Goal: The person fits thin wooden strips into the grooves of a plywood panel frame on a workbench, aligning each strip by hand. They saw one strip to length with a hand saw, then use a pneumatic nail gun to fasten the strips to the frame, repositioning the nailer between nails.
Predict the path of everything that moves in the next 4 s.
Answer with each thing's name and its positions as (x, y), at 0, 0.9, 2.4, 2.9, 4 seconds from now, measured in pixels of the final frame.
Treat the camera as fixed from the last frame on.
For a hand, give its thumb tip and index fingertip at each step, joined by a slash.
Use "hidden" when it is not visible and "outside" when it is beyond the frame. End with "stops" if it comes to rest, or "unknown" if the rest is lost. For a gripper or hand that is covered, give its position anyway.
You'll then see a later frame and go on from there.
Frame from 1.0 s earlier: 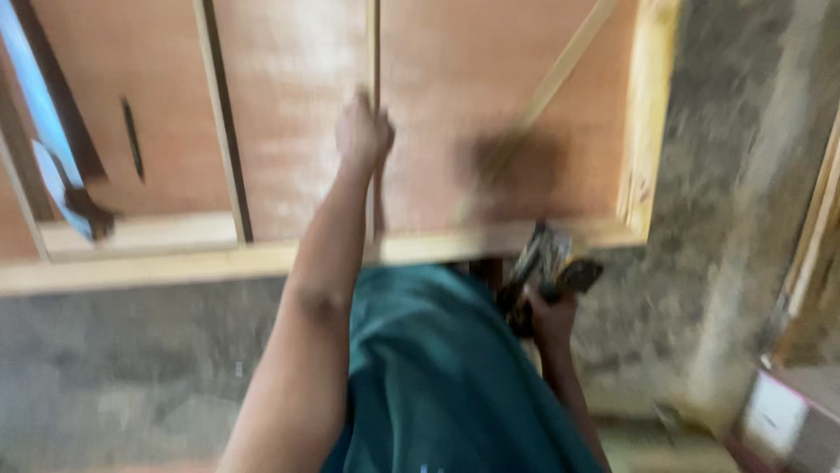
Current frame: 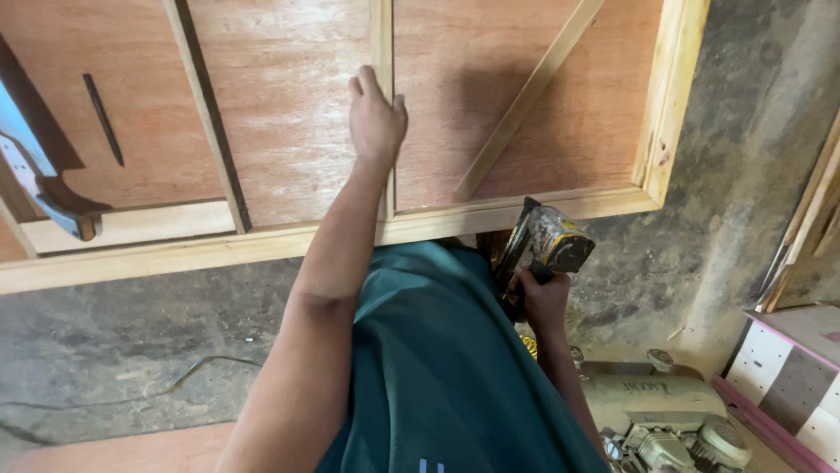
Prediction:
pneumatic nail gun: (543, 246) (539, 241) (514, 217) stops
thin wooden strip: (385, 87) (380, 74) (366, 84) (394, 92) (381, 93)
left hand: (402, 95)/(367, 66) (387, 90)/(378, 100) (382, 198)/(369, 201) (421, 193)/(403, 199) (395, 117)/(375, 102)
right hand: (521, 268)/(519, 275) (514, 264)/(515, 271) (496, 246)/(501, 247) (493, 249)/(499, 252) (499, 248)/(503, 237)

